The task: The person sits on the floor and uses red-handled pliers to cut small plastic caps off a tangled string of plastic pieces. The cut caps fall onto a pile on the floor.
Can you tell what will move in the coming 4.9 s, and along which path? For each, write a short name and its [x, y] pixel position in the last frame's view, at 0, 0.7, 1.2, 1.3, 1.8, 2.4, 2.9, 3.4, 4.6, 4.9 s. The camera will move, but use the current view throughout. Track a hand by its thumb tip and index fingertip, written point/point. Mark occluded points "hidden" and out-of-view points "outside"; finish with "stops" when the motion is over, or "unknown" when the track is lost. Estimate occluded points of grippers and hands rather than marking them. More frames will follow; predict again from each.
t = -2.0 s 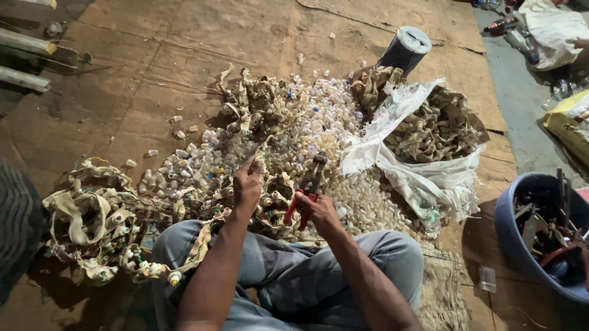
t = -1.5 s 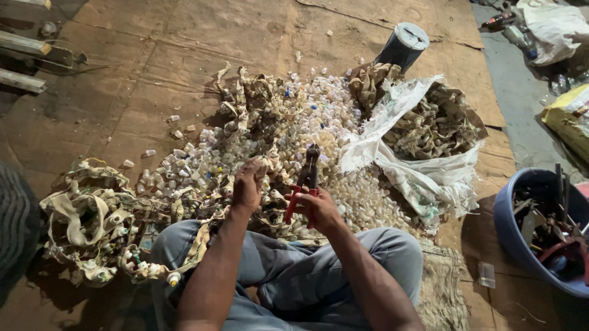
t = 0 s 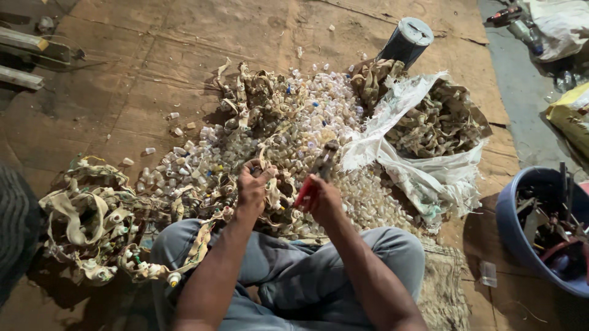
red-handled pliers: [318, 175] [295, 182] [320, 170] [331, 164] [286, 187] [286, 188] [288, 187] [310, 179] [311, 178] [312, 173]
tangled beige strip with plastic caps: [263, 170] [242, 166] [259, 168] [259, 167] [258, 170] [260, 169] [261, 167] [258, 165] [275, 175] [279, 178]
left hand: [271, 169]/[258, 160] [248, 163]/[240, 161] [259, 161]/[253, 159] [257, 162]/[251, 160] [254, 162]/[251, 163] [261, 162]/[256, 161] [263, 164]/[255, 161] [261, 161]/[252, 155] [275, 174]/[274, 169] [283, 183]/[287, 180]
right hand: [313, 174]/[305, 181] [291, 195]/[291, 195] [309, 192]/[306, 174] [322, 192]/[312, 170] [303, 219]/[290, 186] [302, 213]/[294, 178] [290, 205]/[290, 203] [302, 182]/[299, 192] [301, 194]/[296, 183] [303, 184]/[306, 174]

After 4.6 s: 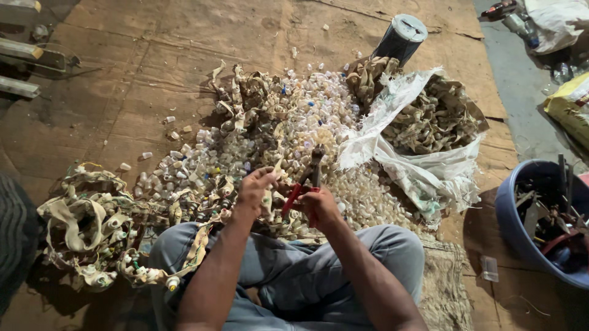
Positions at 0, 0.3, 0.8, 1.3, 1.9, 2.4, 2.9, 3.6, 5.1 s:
red-handled pliers: [309, 179] [310, 174] [319, 166] [308, 168] [300, 191] [304, 182] [309, 177] [287, 189] [287, 190]
tangled beige strip with plastic caps: [273, 177] [277, 180] [290, 181] [280, 184] [264, 174] [255, 173] [268, 174] [255, 167] [255, 165]
left hand: [274, 176]/[273, 171] [282, 185]/[285, 182] [296, 206]/[297, 200] [284, 181]/[285, 182] [265, 170]/[268, 172] [257, 165]/[263, 170] [268, 166]/[266, 169] [248, 160]/[251, 163] [254, 161]/[255, 165]
right hand: [300, 195]/[295, 184] [301, 186]/[304, 176] [303, 179]/[309, 167] [294, 184]/[299, 172] [302, 215]/[298, 185] [286, 201]/[286, 179] [288, 207]/[286, 187] [305, 207]/[302, 181] [285, 207]/[286, 215]

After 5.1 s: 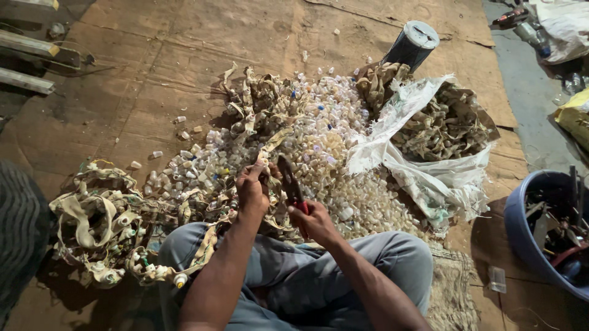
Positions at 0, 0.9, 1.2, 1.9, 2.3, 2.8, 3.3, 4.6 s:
red-handled pliers: [294, 190] [317, 175] [315, 179] [314, 177] [303, 193] [296, 191] [295, 192] [309, 185]
tangled beige strip with plastic caps: [262, 165] [275, 172] [275, 173] [266, 171] [265, 166] [267, 166] [265, 166] [266, 173]
left hand: [260, 161]/[262, 165] [274, 176]/[275, 169] [277, 169]/[281, 168] [266, 167]/[272, 169] [263, 164]/[269, 164] [268, 171]/[268, 165] [268, 165]/[271, 164] [266, 171]/[272, 172]
right hand: [291, 208]/[292, 215] [310, 192]/[306, 187] [309, 200]/[307, 193] [300, 206]/[297, 192] [311, 213]/[304, 185] [313, 216]/[304, 188] [304, 208]/[300, 185] [294, 191]/[288, 193]

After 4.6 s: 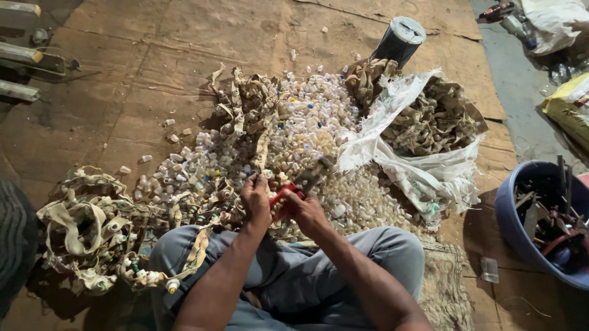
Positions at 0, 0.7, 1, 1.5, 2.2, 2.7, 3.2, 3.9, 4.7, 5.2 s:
red-handled pliers: [302, 185] [311, 177] [308, 180] [297, 189] [294, 189] [289, 186] [289, 186] [308, 183] [328, 166] [311, 179]
tangled beige strip with plastic caps: [259, 174] [264, 175] [265, 176] [262, 168] [267, 170] [267, 170] [269, 168] [271, 177] [275, 178] [278, 183]
left hand: [258, 172]/[264, 173] [263, 177]/[259, 177] [253, 173]/[260, 179] [259, 166]/[261, 165] [265, 171]/[267, 173] [266, 171]/[266, 173] [264, 170]/[265, 172] [270, 177]/[276, 182] [272, 178]/[275, 180] [272, 187]/[269, 188]
right hand: [287, 191]/[281, 193] [310, 200]/[302, 183] [306, 205]/[298, 187] [308, 206]/[307, 180] [310, 201]/[307, 178] [305, 201]/[301, 178] [292, 200]/[294, 205] [302, 180]/[295, 191] [315, 185]/[308, 170] [298, 193]/[301, 188]

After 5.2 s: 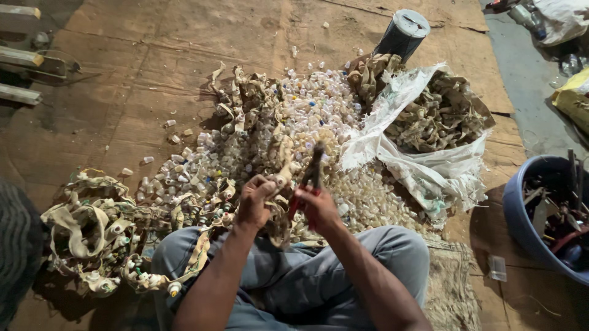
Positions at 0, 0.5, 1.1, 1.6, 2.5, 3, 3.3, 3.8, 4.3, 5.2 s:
red-handled pliers: [311, 177] [315, 169] [338, 167] [298, 187] [314, 174] [294, 189] [292, 189] [292, 189] [291, 189] [287, 190]
tangled beige strip with plastic caps: [278, 182] [285, 191] [274, 180] [254, 172] [266, 171] [261, 167] [261, 167] [265, 167] [264, 166] [260, 166]
left hand: [271, 186]/[268, 188] [285, 187]/[292, 192] [277, 177]/[271, 174] [250, 169]/[250, 166] [263, 168]/[262, 171] [259, 166]/[262, 171] [261, 167]/[261, 166] stops
right hand: [298, 192]/[301, 187] [299, 188]/[305, 179] [333, 171]/[327, 163] [286, 203]/[276, 195] [304, 207]/[300, 191] [306, 205]/[303, 203] [306, 210]/[302, 202] [306, 206]/[303, 203] [294, 205]/[298, 199] [295, 209]/[288, 203]

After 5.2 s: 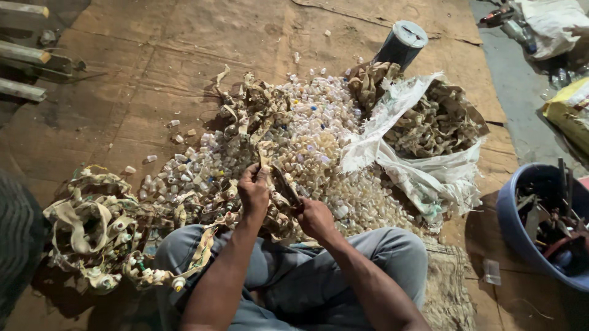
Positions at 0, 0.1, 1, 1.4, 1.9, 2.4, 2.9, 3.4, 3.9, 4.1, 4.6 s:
red-handled pliers: [289, 191] [287, 193] [302, 186] [305, 180] [286, 193] [288, 192] [289, 193] [287, 192] [301, 187] [300, 183] [296, 183]
left hand: [266, 168]/[265, 167] [265, 167]/[261, 167] [257, 166]/[257, 168] [259, 167]/[259, 167] [256, 166]/[256, 167] [260, 168]/[260, 170] [261, 169]/[261, 170] [257, 168]/[257, 168] [262, 172]/[264, 174] [267, 175]/[267, 177] [255, 176]/[259, 177]
right hand: [297, 210]/[290, 204] [295, 210]/[290, 201] [291, 194]/[285, 191] [284, 207]/[287, 197] [305, 218]/[297, 210] [304, 217]/[299, 212] [304, 210]/[302, 191] [289, 204]/[299, 211] [296, 191]/[288, 196] [296, 184]/[284, 189] [285, 189]/[282, 197]

